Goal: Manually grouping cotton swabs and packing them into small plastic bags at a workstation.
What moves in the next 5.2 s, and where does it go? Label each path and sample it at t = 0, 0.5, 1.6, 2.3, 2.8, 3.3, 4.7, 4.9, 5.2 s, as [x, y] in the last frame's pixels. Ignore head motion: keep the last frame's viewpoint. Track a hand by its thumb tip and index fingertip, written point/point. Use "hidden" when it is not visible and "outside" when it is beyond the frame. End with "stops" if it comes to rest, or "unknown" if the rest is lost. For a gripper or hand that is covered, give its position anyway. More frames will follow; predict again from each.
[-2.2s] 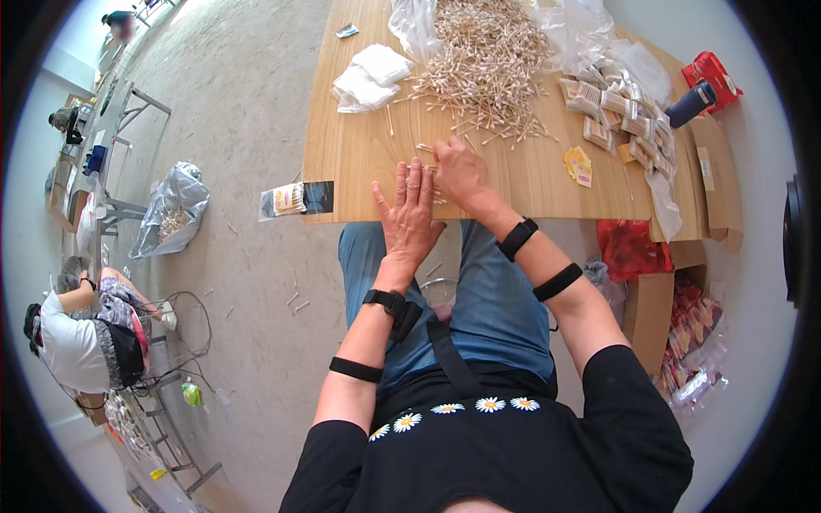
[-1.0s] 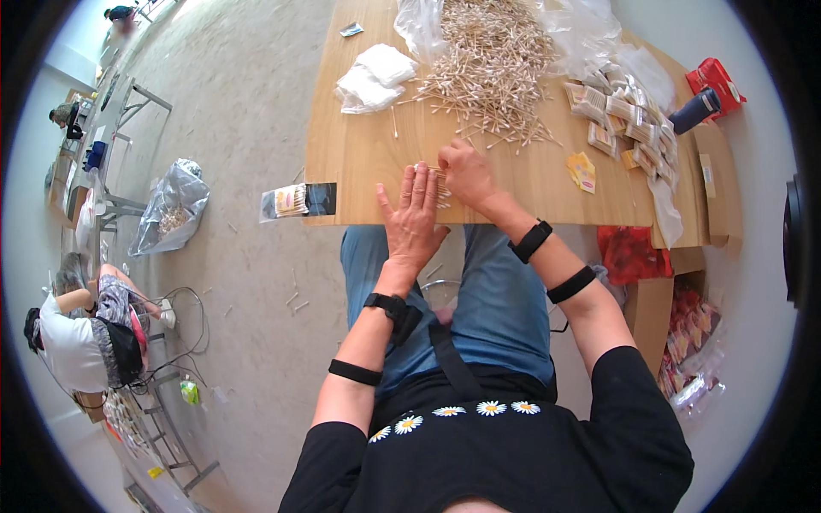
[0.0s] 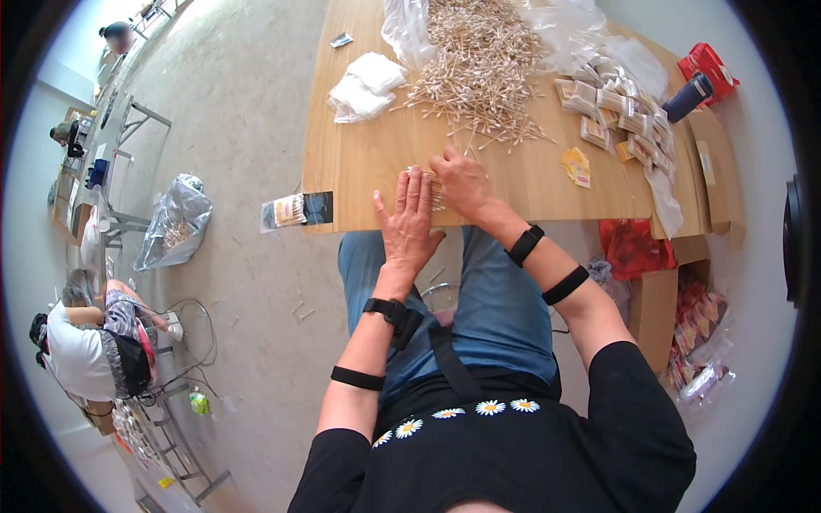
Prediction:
row of cotton swabs: [432, 195] [431, 191] [425, 191] [425, 193] [434, 192] [416, 191] [389, 197] stops
left hand: [440, 236]/[427, 175] [436, 235]/[425, 172] [429, 234]/[418, 171] [426, 228]/[420, 171] [427, 226]/[426, 174] [415, 226]/[410, 177] [398, 245]/[372, 195] [397, 250]/[375, 208] [400, 246]/[383, 211]
right hand: [442, 175]/[440, 171] [481, 157]/[475, 151] [513, 132]/[519, 121] [433, 224]/[436, 164] [440, 226]/[441, 180] [425, 220]/[426, 171] [403, 221]/[397, 175] [407, 221]/[399, 175] [404, 230]/[396, 176]

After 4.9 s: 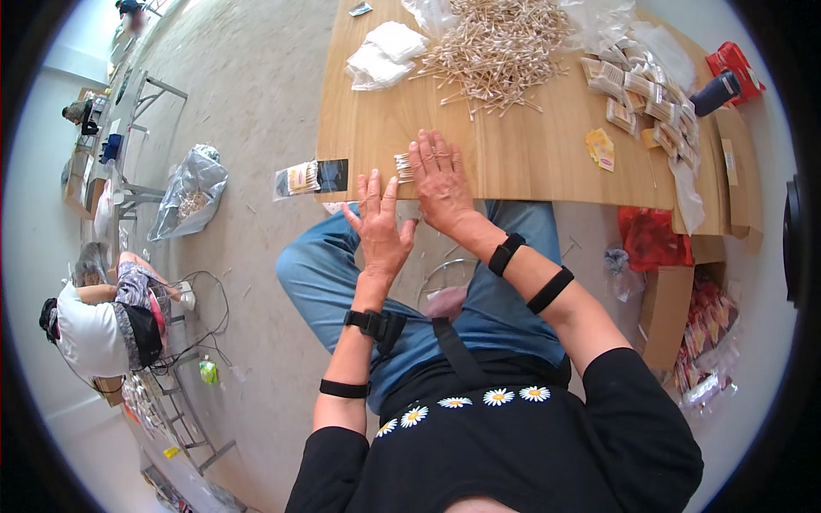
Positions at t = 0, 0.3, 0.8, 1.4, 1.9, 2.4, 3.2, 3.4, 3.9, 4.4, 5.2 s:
left hand: [412, 223]/[391, 179] [415, 219]/[399, 182] [409, 213]/[397, 177] [407, 199]/[398, 173] [406, 194]/[402, 174] [402, 170]/[400, 168] [399, 165]/[398, 163] [399, 163]/[395, 162] [398, 163]/[392, 161] [390, 195]/[389, 189] [401, 194]/[398, 184]

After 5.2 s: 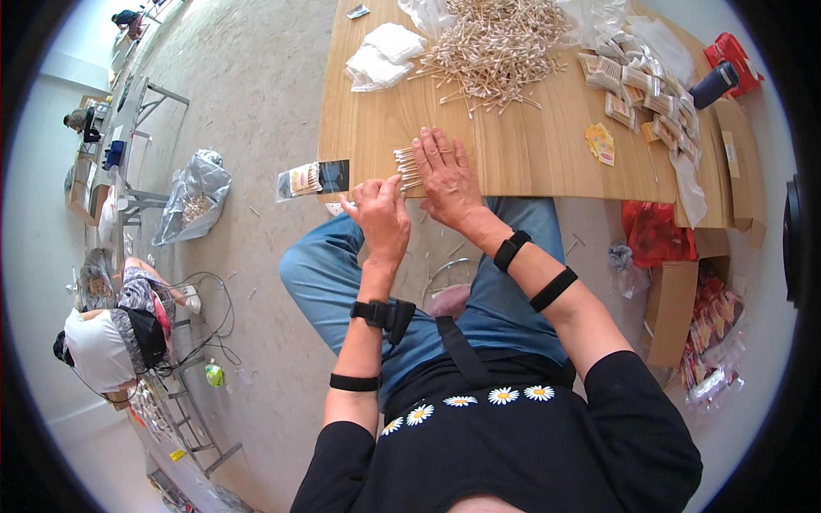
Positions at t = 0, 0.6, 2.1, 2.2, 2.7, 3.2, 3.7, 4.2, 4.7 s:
left hand: [404, 193]/[401, 183] [403, 185]/[403, 173] [399, 176]/[400, 167] [396, 176]/[397, 167] [401, 180]/[406, 172] [396, 174]/[401, 162] [394, 172]/[398, 158] [400, 174]/[397, 158] [411, 166]/[399, 146]

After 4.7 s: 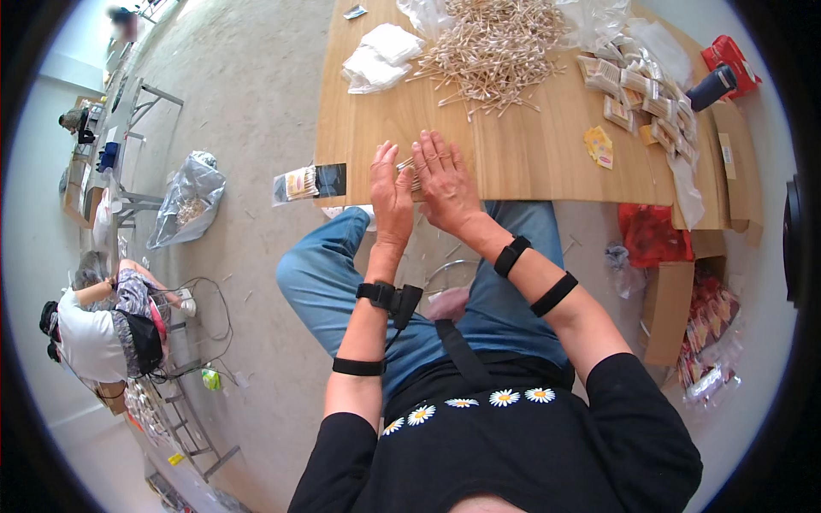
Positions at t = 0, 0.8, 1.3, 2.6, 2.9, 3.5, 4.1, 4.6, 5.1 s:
row of cotton swabs: [413, 176] [402, 177] [402, 177] [419, 176] [419, 174] [407, 179] [399, 179] [412, 179] [393, 182]
left hand: [410, 169]/[397, 148] [375, 149]/[392, 134] [396, 180]/[391, 148] [410, 208]/[396, 160] [410, 210]/[395, 159] [399, 217]/[379, 164] [401, 203]/[391, 163] [390, 220]/[354, 186] [299, 174]/[316, 176]
right hand: [427, 196]/[418, 146] [409, 188]/[412, 149] [412, 193]/[412, 150] [434, 214]/[432, 150] unknown

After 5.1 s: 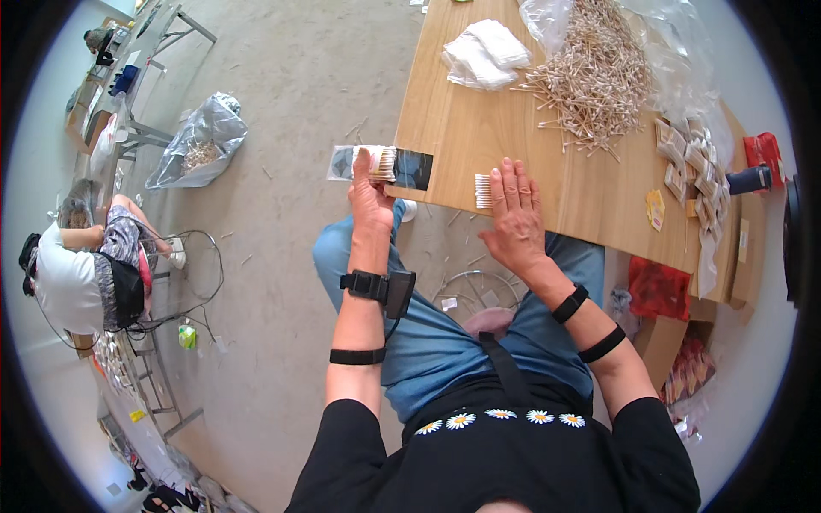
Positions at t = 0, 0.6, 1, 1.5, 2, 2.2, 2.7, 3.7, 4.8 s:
row of cotton swabs: [463, 185] [439, 182] [403, 164] [398, 163] [401, 163] [400, 163] [395, 160] [400, 162] [394, 165]
left hand: [360, 149]/[374, 155] [364, 149]/[379, 153] [361, 149]/[373, 152] [360, 149]/[365, 150] [360, 148]/[365, 148] [360, 148]/[365, 148] [362, 149]/[370, 151] [361, 149]/[368, 150] [347, 145]/[352, 150]

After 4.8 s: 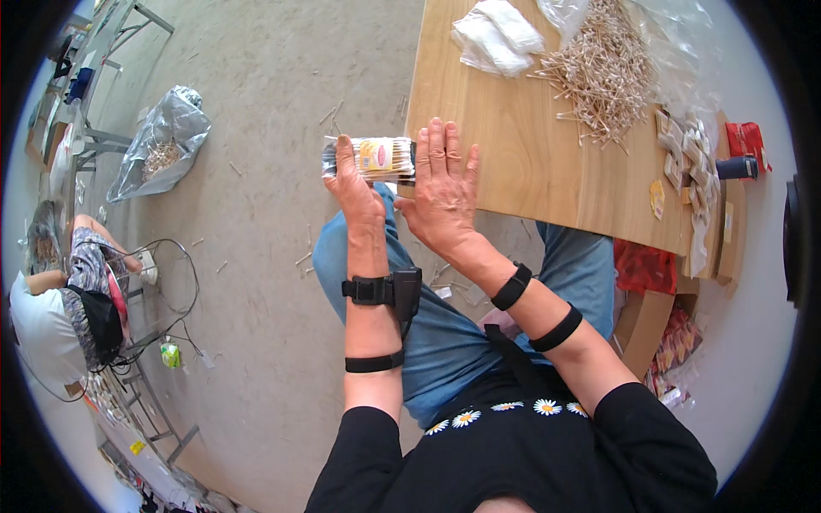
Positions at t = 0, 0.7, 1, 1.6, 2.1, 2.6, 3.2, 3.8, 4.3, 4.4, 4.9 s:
small bunch of cotton swabs: hidden hidden hidden hidden [556, 124] [532, 157] [528, 166] [528, 172] stops
left hand: [342, 137]/[346, 141] [338, 138]/[345, 141] [323, 154]/[330, 158] [466, 200]/[462, 190] [532, 201]/[536, 164] [527, 225]/[537, 178] [526, 226]/[538, 179] [525, 230]/[540, 179] [521, 232]/[540, 183] stops
right hand: [398, 203]/[426, 131] [398, 203]/[410, 129] [423, 211]/[438, 149] [502, 169]/[538, 134] [547, 152]/[549, 130] [545, 166]/[545, 159] [542, 166]/[540, 163] [543, 167]/[542, 163] [549, 150]/[549, 143] [538, 157]/[538, 150] [536, 168]/[540, 164]

